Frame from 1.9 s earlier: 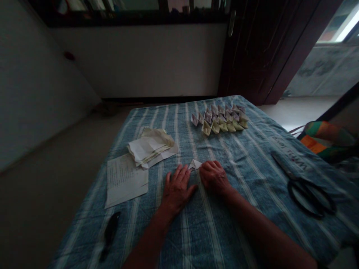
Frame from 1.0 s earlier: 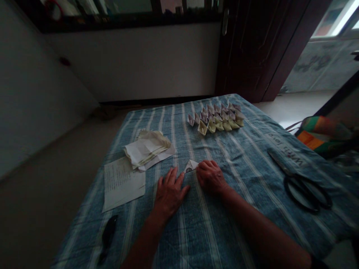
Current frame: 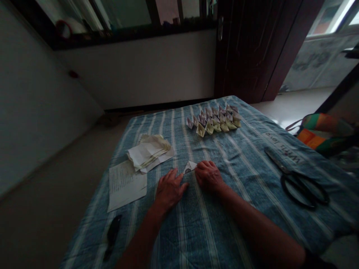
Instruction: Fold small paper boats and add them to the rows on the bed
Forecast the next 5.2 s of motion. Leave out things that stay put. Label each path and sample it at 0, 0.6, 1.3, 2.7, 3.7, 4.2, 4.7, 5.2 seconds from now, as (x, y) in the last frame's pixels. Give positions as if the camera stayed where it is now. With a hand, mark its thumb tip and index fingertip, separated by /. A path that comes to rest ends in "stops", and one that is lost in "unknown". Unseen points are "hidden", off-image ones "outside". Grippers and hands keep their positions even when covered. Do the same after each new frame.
small white folded paper boat: (190, 167) (192, 167) (194, 165) (183, 176) (189, 178) (188, 180) (189, 179) (188, 177)
left hand: (185, 184)/(184, 175) (189, 173)/(192, 163) (191, 170)/(194, 162) (180, 172)/(187, 171) (189, 178)/(190, 181) (186, 179)/(191, 178) (190, 185)/(193, 175) (188, 181)/(192, 174)
right hand: (197, 173)/(197, 176) (196, 173)/(197, 176) (201, 167)/(198, 166) (183, 170)/(185, 172) (190, 174)/(193, 177) (192, 176)/(194, 176) (190, 174)/(189, 175) (188, 177)/(187, 176)

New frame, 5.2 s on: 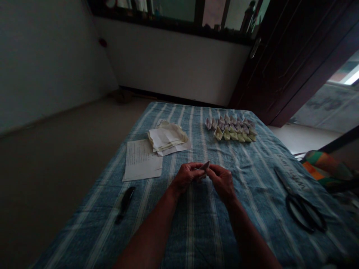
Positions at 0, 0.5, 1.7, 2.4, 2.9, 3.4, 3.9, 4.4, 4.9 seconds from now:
small white folded paper boat: (205, 169) (205, 171) (206, 171) (205, 175) (205, 175) (205, 175) (207, 175) (207, 177) (207, 171)
left hand: (206, 172)/(209, 167) (204, 170)/(208, 167) (208, 175)/(208, 172) (208, 172)/(206, 175) (208, 175)/(205, 178) (209, 177)/(205, 182) (208, 177)/(204, 182) (206, 180)/(203, 184) (205, 170)/(203, 173)
right hand: (206, 168)/(203, 168) (208, 171)/(205, 166) (210, 169)/(206, 168) (208, 171)/(206, 171) (209, 170)/(207, 173) (208, 171)/(205, 174) (210, 169)/(209, 174) (211, 173)/(210, 178) (213, 172)/(212, 176)

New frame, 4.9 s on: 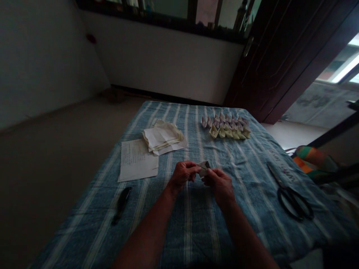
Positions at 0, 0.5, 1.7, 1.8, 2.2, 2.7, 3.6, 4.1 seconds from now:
small white folded paper boat: (203, 169) (203, 174) (207, 176) (207, 176) (206, 175) (206, 172) (205, 169) (203, 170)
left hand: (201, 168)/(199, 171) (202, 171)/(200, 174) (204, 173)/(202, 175) (204, 172)/(202, 174) (203, 169)/(201, 171) (199, 164)/(198, 166) (198, 163)/(196, 164) (201, 165)/(201, 166)
right hand: (208, 169)/(208, 173) (206, 173)/(206, 168) (214, 167)/(212, 170) (214, 168)/(213, 170) (215, 168)/(214, 169) (216, 169)/(214, 170) (214, 170)/(215, 163) (208, 171)/(205, 172)

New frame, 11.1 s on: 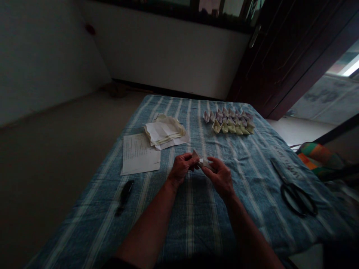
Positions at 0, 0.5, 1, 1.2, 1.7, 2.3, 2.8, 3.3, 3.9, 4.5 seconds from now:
small white folded paper boat: (201, 161) (200, 163) (198, 162) (198, 164) stops
left hand: (200, 158)/(199, 161) (199, 156)/(195, 160) (197, 155)/(192, 160) (198, 156)/(193, 159) (197, 156)/(193, 158) (196, 155)/(194, 158) (196, 158)/(194, 162) (195, 159)/(191, 162) (194, 157)/(191, 162) (193, 152)/(193, 160)
right hand: (203, 168)/(206, 160) (203, 167)/(204, 163) (203, 168)/(204, 164) (202, 169)/(204, 165) (201, 170)/(202, 167) (200, 169)/(201, 176) stops

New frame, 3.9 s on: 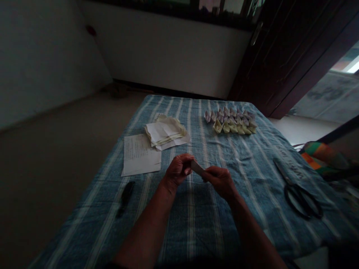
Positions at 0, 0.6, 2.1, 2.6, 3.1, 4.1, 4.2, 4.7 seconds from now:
left hand: (195, 157)/(192, 162) (194, 152)/(194, 161) (201, 160)/(197, 168) (197, 156)/(194, 161) (197, 156)/(199, 156) (191, 156)/(197, 155) (192, 155)/(198, 155) (197, 157)/(201, 157)
right hand: (202, 173)/(202, 180) (202, 172)/(203, 179) (201, 170)/(203, 177) (203, 174)/(204, 175) (204, 173)/(205, 178) (203, 186)/(202, 176) (204, 185)/(203, 177) (202, 169)/(200, 169)

